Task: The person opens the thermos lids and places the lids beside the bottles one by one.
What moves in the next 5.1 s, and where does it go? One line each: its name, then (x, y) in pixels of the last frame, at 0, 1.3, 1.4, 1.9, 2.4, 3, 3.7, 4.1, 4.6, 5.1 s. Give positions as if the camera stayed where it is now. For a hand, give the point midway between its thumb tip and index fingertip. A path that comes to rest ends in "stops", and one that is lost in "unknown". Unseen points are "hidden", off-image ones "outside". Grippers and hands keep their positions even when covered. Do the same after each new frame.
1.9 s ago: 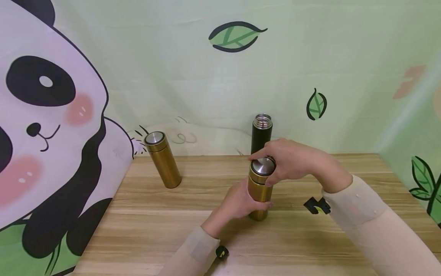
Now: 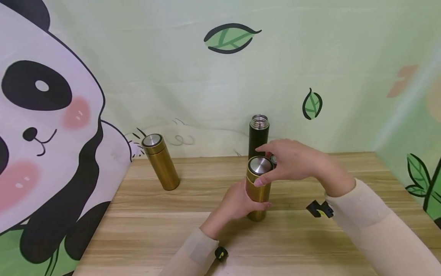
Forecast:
gold thermos lid with silver top: (260, 169) (258, 168) (258, 169) (258, 169) (258, 169) (259, 169) (260, 169) (261, 167) (261, 166) (268, 161)

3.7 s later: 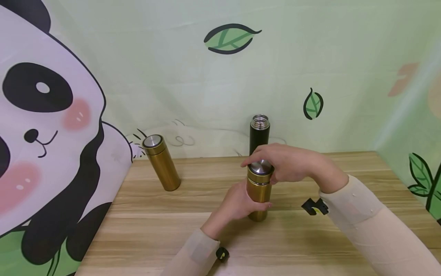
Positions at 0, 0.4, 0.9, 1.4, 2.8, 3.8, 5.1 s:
gold thermos lid with silver top: (260, 169) (261, 167) (262, 166) (269, 162) (296, 168) (296, 181) (292, 195)
right hand: (253, 171) (253, 169) (254, 168) (259, 165) (284, 168) (284, 178) (280, 191)

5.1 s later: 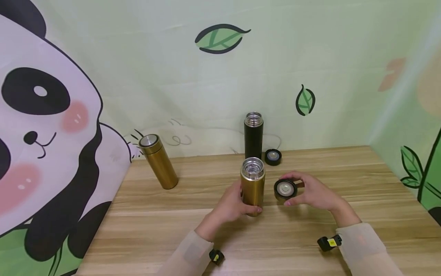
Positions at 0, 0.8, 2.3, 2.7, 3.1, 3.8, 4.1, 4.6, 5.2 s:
gold thermos bottle: (252, 187) (249, 182) (221, 160) (216, 155) (210, 152) (204, 148) stops
gold thermos lid with silver top: (285, 190) (282, 189) (252, 172) (246, 168) (238, 164) (232, 163) (230, 163) (228, 162) (227, 161)
left hand: (253, 192) (250, 186) (223, 167) (217, 161) (211, 158) (206, 154) stops
right hand: (274, 187) (271, 186) (244, 170) (238, 165) (232, 163) (227, 161) (226, 160) stops

